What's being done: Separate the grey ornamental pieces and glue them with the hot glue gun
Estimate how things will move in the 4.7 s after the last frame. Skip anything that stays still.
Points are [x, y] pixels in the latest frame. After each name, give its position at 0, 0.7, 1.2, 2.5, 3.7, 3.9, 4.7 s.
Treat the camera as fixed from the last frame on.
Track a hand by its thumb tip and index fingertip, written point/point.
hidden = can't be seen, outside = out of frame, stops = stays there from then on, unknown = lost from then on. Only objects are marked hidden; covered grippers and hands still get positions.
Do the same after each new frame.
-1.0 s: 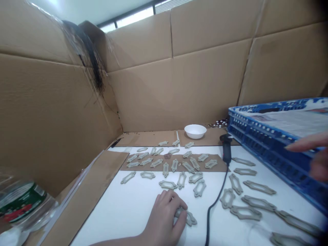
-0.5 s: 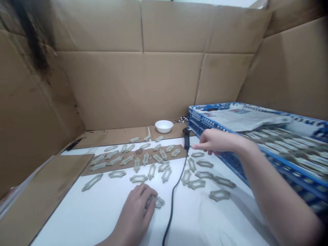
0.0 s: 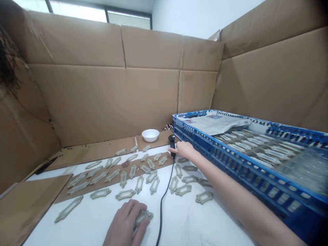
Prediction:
black hot glue gun: [172, 143] [173, 137] [169, 132] [169, 199] [161, 214] stops
grey ornamental piece: [143, 217] [151, 223] [146, 219] [135, 201] stops
left hand: [145, 216]/[147, 213] [151, 230]/[150, 227] [143, 226]/[150, 224] [137, 199]/[137, 204] [137, 204]/[135, 205] stops
right hand: [168, 149]/[178, 151] [173, 141]/[175, 142] [172, 130]/[170, 141] [173, 207]/[170, 199] [169, 214]/[173, 214] [170, 214]/[176, 214] [168, 214]/[172, 214]

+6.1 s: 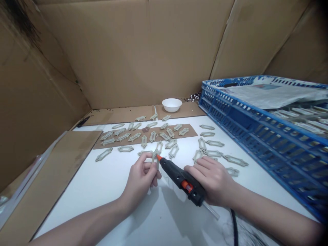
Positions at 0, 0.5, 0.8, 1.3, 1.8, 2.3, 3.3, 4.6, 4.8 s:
black hot glue gun: [183, 181] [183, 180] [178, 157] [171, 132] [169, 138] [168, 139] [188, 111] [181, 119] [173, 149]
grey ornamental piece: [155, 160] [155, 159] [152, 154] [133, 144] [143, 149] [143, 148] [147, 151] hidden hidden
grey ornamental piece: hidden hidden hidden hidden hidden hidden hidden [119, 135] [134, 136]
left hand: [157, 162]/[156, 162] [156, 162]/[157, 161] [152, 159]/[152, 158] [137, 148]/[137, 154] [144, 149]/[143, 151] [145, 150]/[143, 152] [143, 154]/[145, 157] [121, 136]/[117, 139] [135, 136]/[131, 138]
right hand: [190, 181]/[188, 177] [190, 181]/[189, 177] [180, 159]/[186, 158] [173, 134]/[193, 151] [170, 143]/[185, 156] [169, 143]/[179, 156] [188, 112]/[201, 134] [181, 131]/[188, 140] [178, 152]/[174, 147]

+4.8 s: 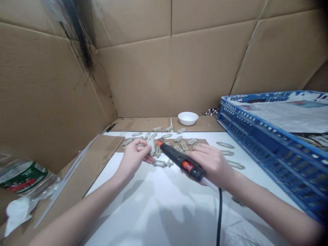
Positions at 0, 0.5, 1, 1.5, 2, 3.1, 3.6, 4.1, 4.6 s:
black hot glue gun: [183, 162] [179, 172] [178, 172] [176, 174] [185, 150] [179, 152] [178, 154] [185, 150] [193, 134]
grey ornamental piece: [151, 146] [152, 151] [154, 154] [153, 154] [153, 155] [156, 159] [156, 159] [154, 158] [126, 155]
left hand: [152, 146]/[148, 147] [153, 154]/[148, 154] [154, 154]/[149, 155] [155, 157]/[150, 156] [154, 156]/[150, 156] [156, 159]/[152, 159] [156, 160]/[152, 160] [153, 157]/[150, 156] [127, 155]/[127, 156]
right hand: [188, 165]/[185, 160] [184, 172]/[182, 164] [183, 172]/[181, 164] [183, 172]/[180, 165] [182, 155]/[190, 159] [180, 153]/[196, 170] [178, 158]/[186, 171] [182, 157]/[195, 166] [192, 136]/[202, 153]

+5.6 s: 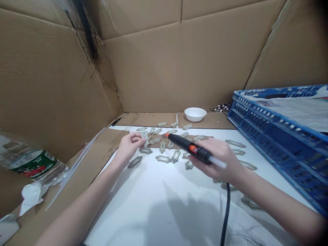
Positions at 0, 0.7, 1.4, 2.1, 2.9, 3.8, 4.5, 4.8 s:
black hot glue gun: [191, 148] [180, 172] [179, 173] [184, 155] [183, 147] [184, 149] [195, 132] [195, 133]
grey ornamental piece: [145, 138] [155, 149] [155, 150] [151, 145] [154, 150] [158, 152] [128, 142] [128, 146]
left hand: [145, 140]/[143, 140] [159, 151]/[154, 151] [159, 153]/[155, 152] [153, 147]/[151, 147] [158, 152]/[152, 155] [160, 154]/[155, 157] [128, 143]/[128, 145] [130, 136]/[129, 139]
right hand: [192, 156]/[197, 157] [186, 171]/[186, 164] [186, 169]/[190, 169] [182, 161]/[190, 165] [182, 151]/[188, 166] [183, 157]/[197, 170] [193, 137]/[203, 153] [192, 137]/[203, 155]

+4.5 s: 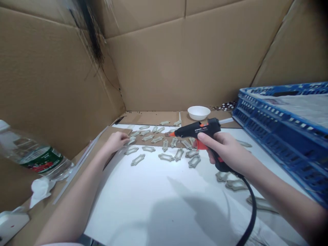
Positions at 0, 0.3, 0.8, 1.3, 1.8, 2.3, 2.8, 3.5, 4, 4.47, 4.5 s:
black hot glue gun: [199, 131] [199, 131] [196, 133] [185, 167] [184, 168] [180, 170] [194, 136] [187, 143] [187, 145] [193, 144] [193, 141]
grey ornamental piece: hidden [133, 134] [140, 132] [156, 143] [159, 147] [158, 146] [155, 141] [159, 145] [160, 146] [147, 134] [143, 132]
left hand: [132, 141]/[131, 143] [133, 134]/[132, 137] [143, 133]/[140, 134] [157, 144]/[153, 145] [159, 149]/[155, 147] [160, 151]/[156, 149] [156, 143]/[153, 146] [158, 148]/[157, 146] [161, 148]/[158, 146] [148, 137]/[146, 134] [144, 136]/[143, 133]
right hand: [197, 135]/[207, 152] [196, 135]/[208, 153] [195, 138]/[202, 154] [191, 166]/[188, 162] [189, 167]/[187, 161] [186, 169]/[186, 160] [192, 140]/[205, 162] [187, 145]/[201, 164] [186, 149]/[194, 166] [189, 152]/[206, 162] [190, 150]/[207, 161]

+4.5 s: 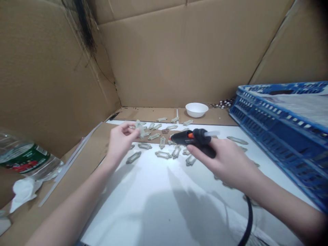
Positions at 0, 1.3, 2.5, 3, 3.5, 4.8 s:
black hot glue gun: [193, 139] [198, 128] [180, 167] [176, 160] [186, 142] [183, 147]
grey ornamental piece: [140, 128] hidden [127, 135] stops
grey ornamental piece: hidden [145, 129] [158, 149] [157, 149] [154, 144] [159, 150]
left hand: [140, 133]/[139, 129] [147, 131]/[145, 133] [160, 151]/[159, 144] [157, 154]/[158, 146] [156, 145]/[156, 149] [159, 152]/[156, 153]
right hand: [189, 148]/[207, 159] [197, 131]/[204, 148] [186, 169]/[189, 166] [187, 166]/[188, 165] [187, 144]/[200, 161] [182, 152]/[193, 165]

